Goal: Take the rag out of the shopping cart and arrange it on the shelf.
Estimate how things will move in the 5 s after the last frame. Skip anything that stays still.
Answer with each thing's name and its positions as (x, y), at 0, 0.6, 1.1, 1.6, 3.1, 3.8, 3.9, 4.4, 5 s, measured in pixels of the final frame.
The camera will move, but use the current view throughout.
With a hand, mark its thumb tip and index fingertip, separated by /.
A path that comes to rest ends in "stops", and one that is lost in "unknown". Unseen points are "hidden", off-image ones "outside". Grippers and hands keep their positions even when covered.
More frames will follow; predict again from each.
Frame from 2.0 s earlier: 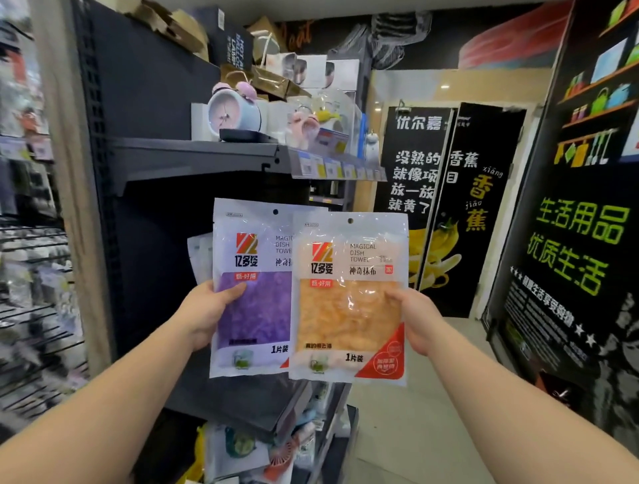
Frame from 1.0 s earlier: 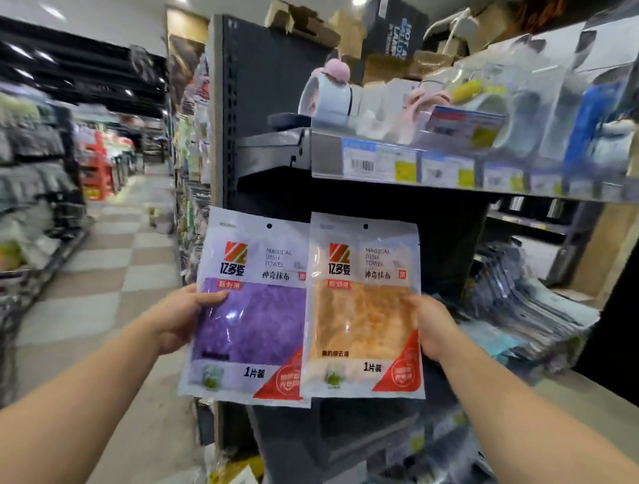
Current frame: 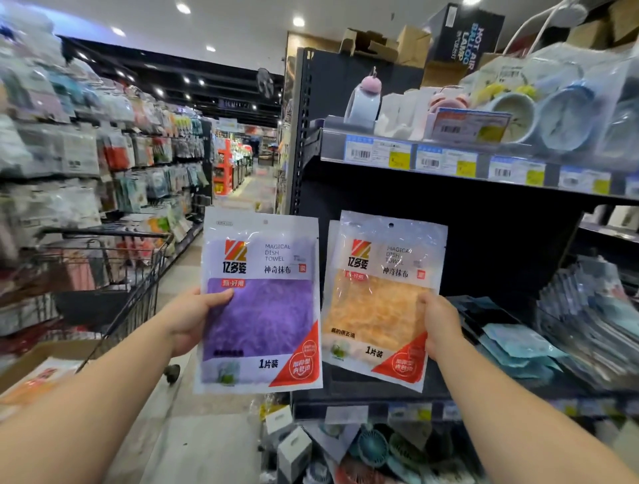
purple dish towel pack: (261, 301) (274, 286) (299, 297) (316, 305) (362, 295) (359, 290) stops
orange dish towel pack: (383, 299) (382, 278) (370, 281) (379, 287) hidden hidden hidden hidden hidden
left hand: (237, 296)/(243, 290) (261, 281)/(266, 276) (302, 292)/(288, 286) (325, 300)/(307, 293) (341, 287)/(332, 289) (342, 291)/(337, 290) (342, 291)/(335, 289) (324, 298)/(307, 281) (97, 360)/(70, 348)
right hand: (417, 299)/(415, 300) (411, 272)/(405, 279) (398, 291)/(387, 285) (395, 294)/(397, 290) (400, 296)/(402, 298) (395, 290)/(391, 286) (395, 290)/(396, 280) (363, 297)/(366, 283) (114, 352)/(126, 324)

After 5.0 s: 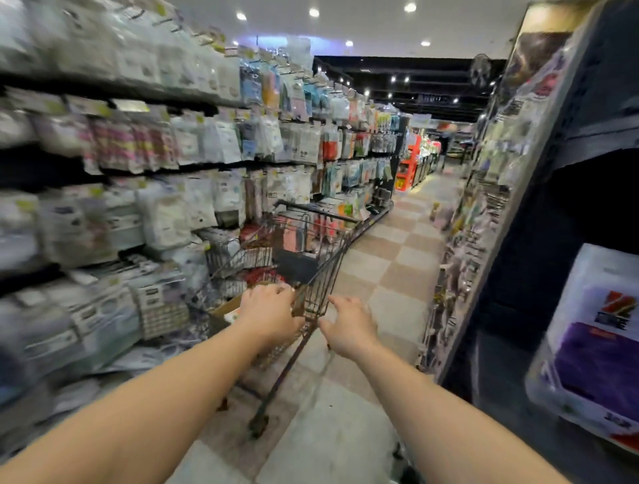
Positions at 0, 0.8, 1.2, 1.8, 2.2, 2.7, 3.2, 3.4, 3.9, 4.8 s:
orange dish towel pack: (257, 313) (257, 313) (257, 313) (257, 313) (257, 313) (257, 313) (261, 310) (267, 306) (276, 308) (284, 270)
orange dish towel pack: hidden hidden hidden hidden hidden hidden hidden (249, 306) (256, 312) (262, 272)
left hand: (312, 316)/(295, 298) (239, 278)/(225, 269) (269, 259)/(257, 254) (261, 264)/(254, 260) (249, 285)/(245, 282) (247, 312)/(246, 308) (247, 325)/(246, 319) (252, 317)/(249, 319) (248, 315)/(245, 318) (256, 274)/(259, 274)
right hand: (324, 315)/(333, 293) (253, 273)/(259, 262) (282, 259)/(288, 252) (283, 260)/(291, 256) (271, 284)/(278, 286) (266, 315)/(273, 317) (268, 316)/(275, 320) (275, 311)/(278, 311) (289, 313)/(290, 313) (293, 278)/(294, 274)

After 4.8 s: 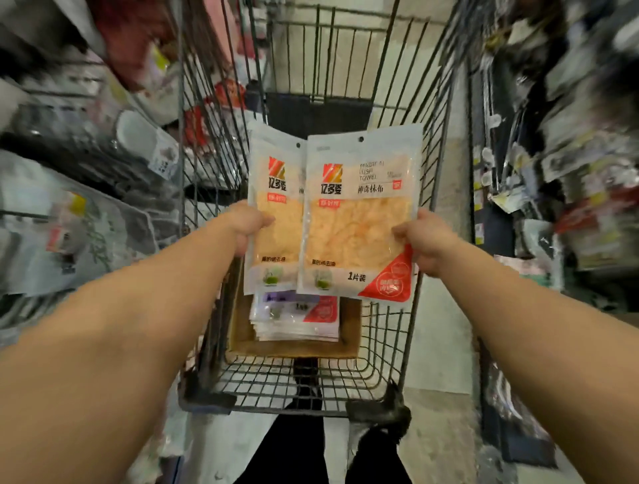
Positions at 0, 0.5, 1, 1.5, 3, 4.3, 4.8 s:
orange dish towel pack: (359, 217) (603, 172) outside hidden hidden hidden outside
orange dish towel pack: (282, 212) (451, 125) outside hidden hidden hidden hidden
left hand: (271, 226)/(276, 217) (420, 131)/(427, 120) outside unknown
right hand: (393, 236)/(385, 215) outside/(637, 196) outside unknown

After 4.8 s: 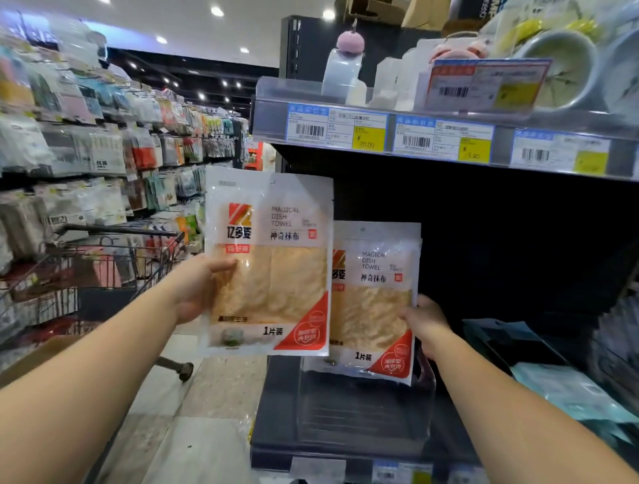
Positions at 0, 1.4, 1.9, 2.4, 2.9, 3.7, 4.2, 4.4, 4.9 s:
orange dish towel pack: (269, 263) (363, 286) (370, 305) (359, 317) (356, 310) (384, 320) (384, 320) hidden hidden
left hand: (239, 265)/(244, 268) (338, 290)/(341, 281) (325, 299)/(319, 301) (321, 307)/(312, 319) (323, 307)/(322, 309) (249, 312)/(236, 296) (12, 333)/(2, 320) outside outside
right hand: (398, 310)/(395, 303) (421, 282)/(413, 283) (415, 316)/(414, 312) (410, 312)/(406, 311) (399, 315)/(405, 297) (276, 300)/(285, 283) (29, 326)/(61, 302) outside outside/(14, 317)

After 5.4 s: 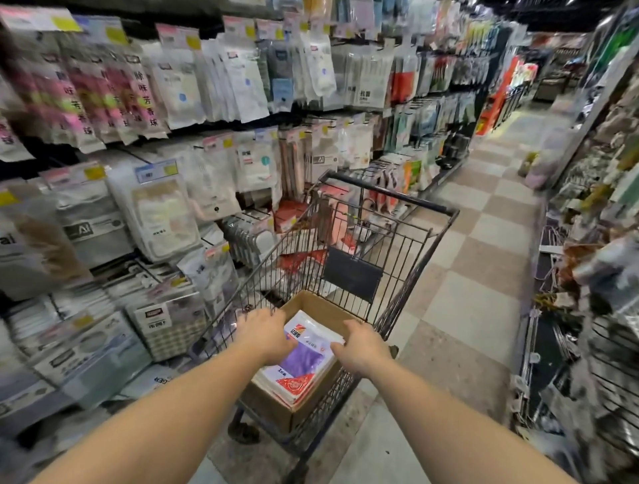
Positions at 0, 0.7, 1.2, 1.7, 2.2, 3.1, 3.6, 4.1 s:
purple dish towel pack: (302, 356) (302, 356) (302, 356) (302, 356) (310, 358) (314, 348) (357, 286) (459, 301)
purple dish towel pack: hidden hidden hidden hidden (285, 339) (282, 338) (316, 273) (389, 253)
left hand: (298, 337)/(282, 318) (283, 321)/(277, 311) (273, 350)/(271, 344) (271, 369)/(274, 350) (279, 357)/(277, 345) (279, 337)/(279, 340) (305, 271)/(306, 271) (377, 248)/(376, 247)
right hand: (332, 341)/(343, 318) (321, 323)/(331, 321) (302, 354)/(311, 357) (297, 363)/(316, 367) (322, 361)/(324, 358) (326, 353)/(325, 345) (364, 297)/(363, 287) (470, 323)/(470, 307)

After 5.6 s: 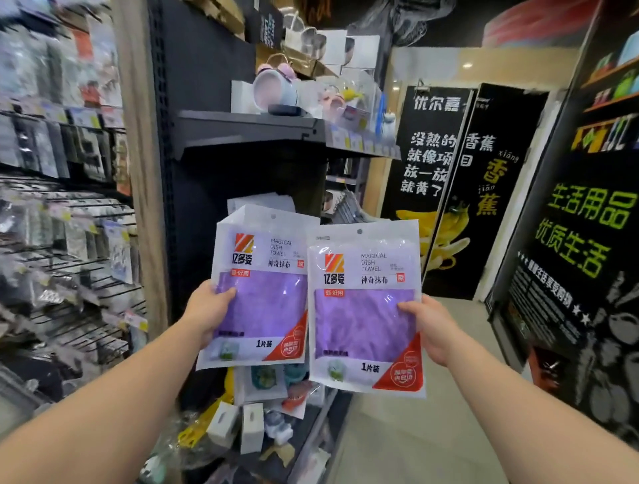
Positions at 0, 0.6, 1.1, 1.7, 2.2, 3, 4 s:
purple dish towel pack: (365, 307) (330, 263) (317, 254) (320, 251) (321, 248) (299, 247) (290, 249)
purple dish towel pack: (260, 289) (244, 265) (222, 265) (222, 263) (240, 277) (253, 268) (287, 243)
left hand: (234, 289)/(236, 290) (222, 258)/(224, 260) (200, 258)/(201, 263) (202, 259)/(202, 262) (222, 277)/(232, 278) (239, 270)/(246, 268) (280, 248)/(289, 246)
right hand: (397, 310)/(390, 300) (360, 261)/(354, 255) (343, 249)/(341, 249) (340, 244)/(335, 243) (334, 239)/(339, 239) (315, 242)/(309, 239) (303, 250)/(300, 247)

